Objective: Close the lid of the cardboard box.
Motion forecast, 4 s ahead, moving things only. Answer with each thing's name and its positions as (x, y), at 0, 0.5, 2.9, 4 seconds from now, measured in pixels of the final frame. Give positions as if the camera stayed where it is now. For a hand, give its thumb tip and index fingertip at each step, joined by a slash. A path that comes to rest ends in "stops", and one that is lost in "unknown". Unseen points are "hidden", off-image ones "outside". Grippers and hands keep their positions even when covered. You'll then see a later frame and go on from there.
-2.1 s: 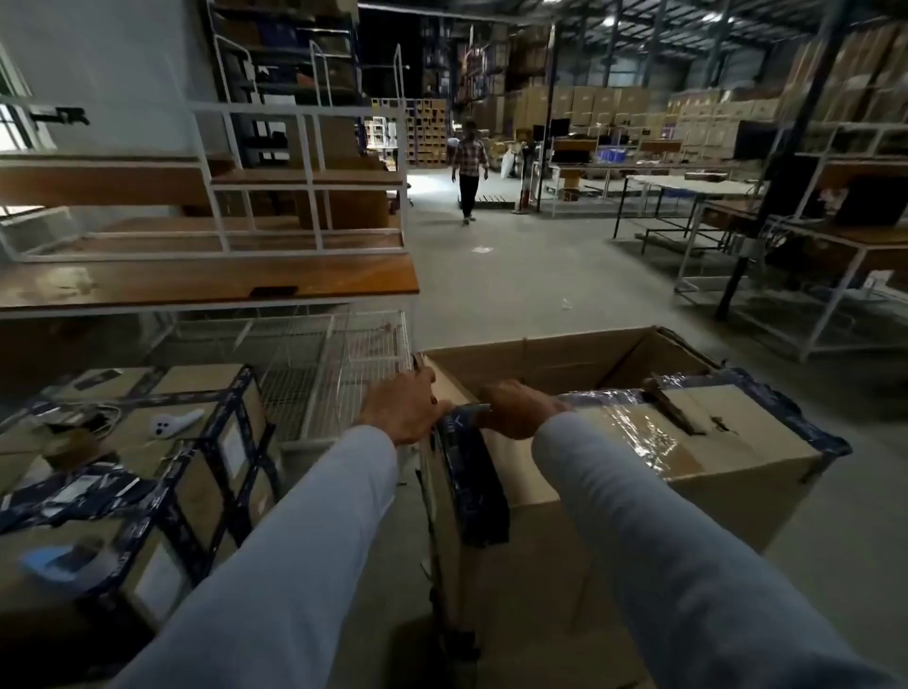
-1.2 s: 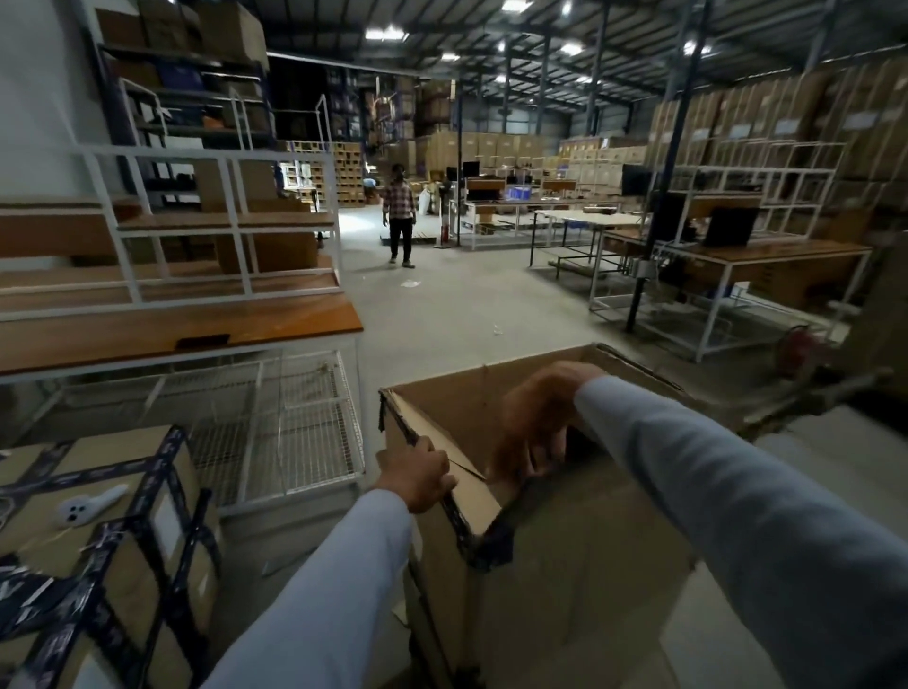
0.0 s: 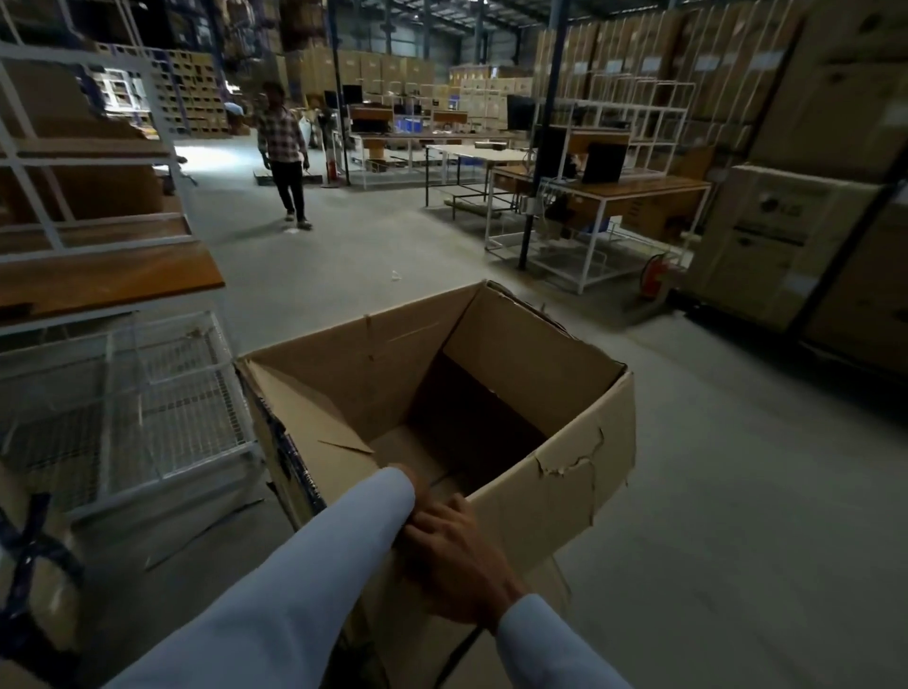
large cardboard box with dark blue tape: (447, 462) (456, 455) (452, 448) (484, 443)
left hand: (412, 517)/(405, 502) (488, 409)/(449, 413) (305, 463)/(265, 413) (322, 453)/(320, 446)

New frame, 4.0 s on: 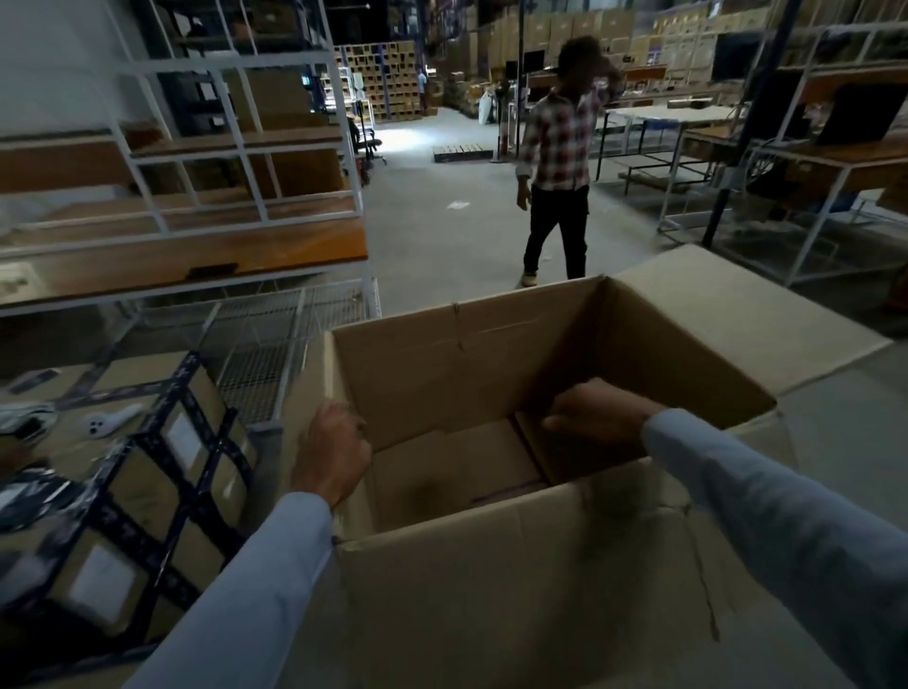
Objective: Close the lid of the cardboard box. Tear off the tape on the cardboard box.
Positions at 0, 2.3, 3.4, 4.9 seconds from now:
large cardboard box with dark blue tape: (532, 476) (445, 458) (436, 477) (574, 538)
left hand: (355, 443)/(359, 434) (404, 239)/(375, 255) (689, 431)/(660, 339) (697, 402)/(686, 374)
right hand: (550, 423)/(558, 425) (473, 329)/(469, 283) (696, 380)/(697, 372) (683, 450)/(683, 443)

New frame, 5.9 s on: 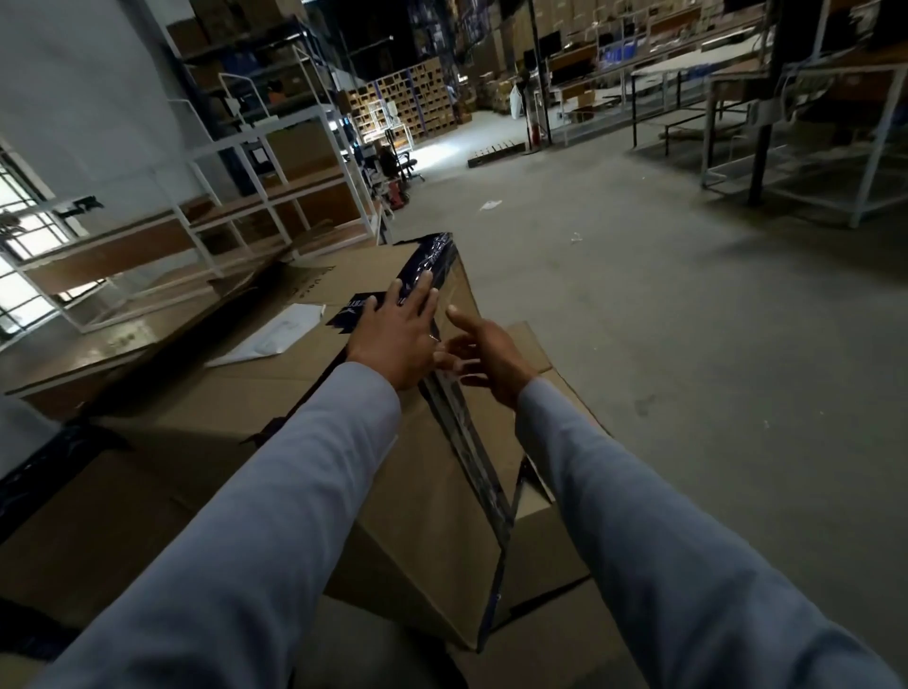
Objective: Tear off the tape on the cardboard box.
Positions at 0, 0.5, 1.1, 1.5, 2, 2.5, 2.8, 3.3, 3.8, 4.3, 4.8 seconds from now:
large cardboard box with dark blue tape: (333, 419) (331, 412) (337, 406) (338, 410) (333, 416) (316, 431) (311, 416) (321, 398) (348, 399) (344, 414) (341, 418)
strip of clear tape: (457, 412) (448, 370) (506, 472) (536, 493) (497, 500) (479, 464) (487, 481) (509, 521) (544, 534) (532, 498) (570, 551)
left hand: (447, 344)/(435, 282) (462, 348)/(437, 277) (448, 338)/(439, 277) (451, 338)/(442, 277) (454, 346)/(441, 287) (450, 374)/(446, 325) (476, 442)/(474, 402) (485, 475)/(489, 429) (507, 505)/(516, 469) (506, 509)/(511, 486) (499, 515)/(500, 496)
right hand: (450, 308)/(440, 346) (439, 321)/(444, 349) (564, 503)/(563, 519) (607, 536)/(604, 565) (564, 505)/(567, 518) (459, 412)/(466, 431) (469, 440)/(475, 454) (534, 523)/(540, 541) (573, 531)/(580, 569) (531, 468)/(537, 476) (666, 531)/(671, 530)

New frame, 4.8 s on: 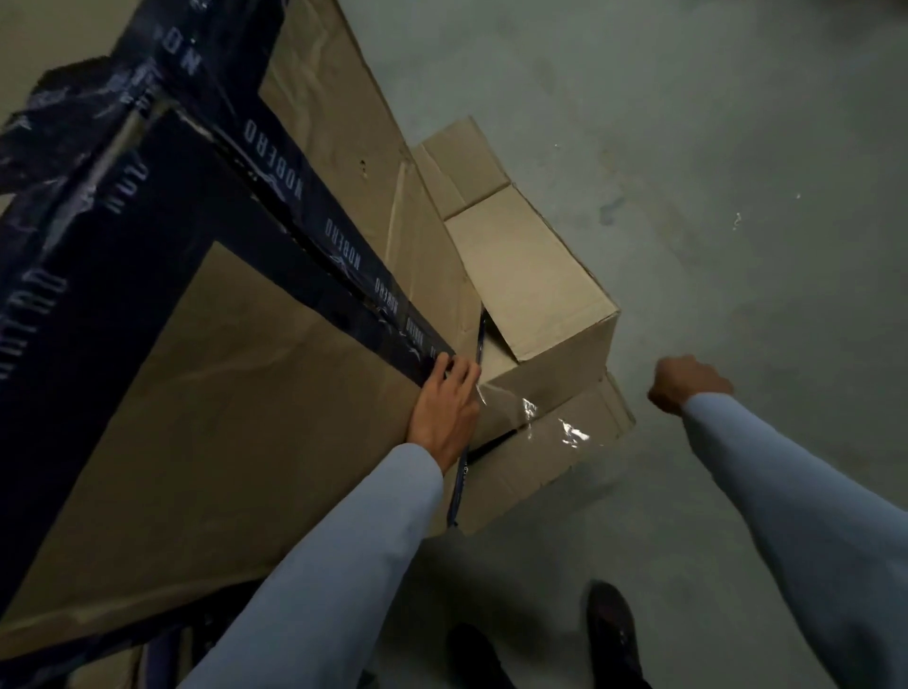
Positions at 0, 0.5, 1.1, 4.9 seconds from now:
left hand: (462, 407)/(461, 382) (471, 406)/(468, 384) (486, 410)/(485, 404) unknown
right hand: (662, 392)/(666, 388) (461, 363)/(457, 373) (479, 382)/(473, 390) unknown

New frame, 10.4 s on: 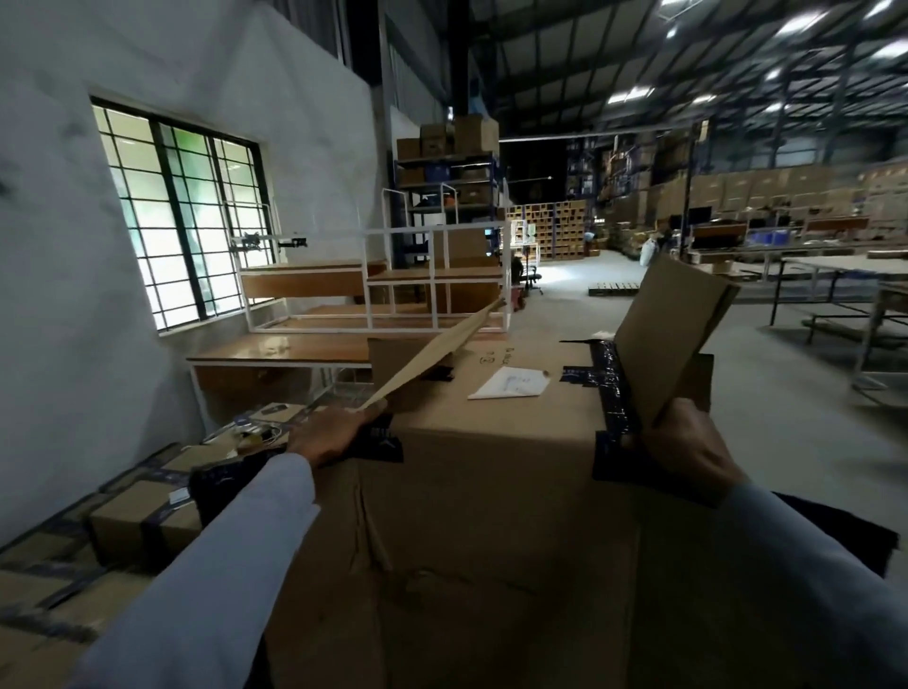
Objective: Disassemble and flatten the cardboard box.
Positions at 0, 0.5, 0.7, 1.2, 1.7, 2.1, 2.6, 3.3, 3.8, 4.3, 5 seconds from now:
large cardboard box with dark blue tape: (497, 497) (548, 473) (552, 402) (562, 349) (456, 268) (320, 387) (56, 674) outside outside outside outside
left hand: (392, 405)/(362, 433) (384, 267)/(353, 300) (398, 217)/(349, 235) (410, 155)/(360, 176) outside (347, 142)/(248, 66) outside outside outside outside outside
right hand: (626, 440)/(635, 420) (704, 279)/(745, 229) (656, 213)/(678, 182) (589, 181)/(601, 135) outside (359, 120)/(354, 113) outside outside outside outside outside

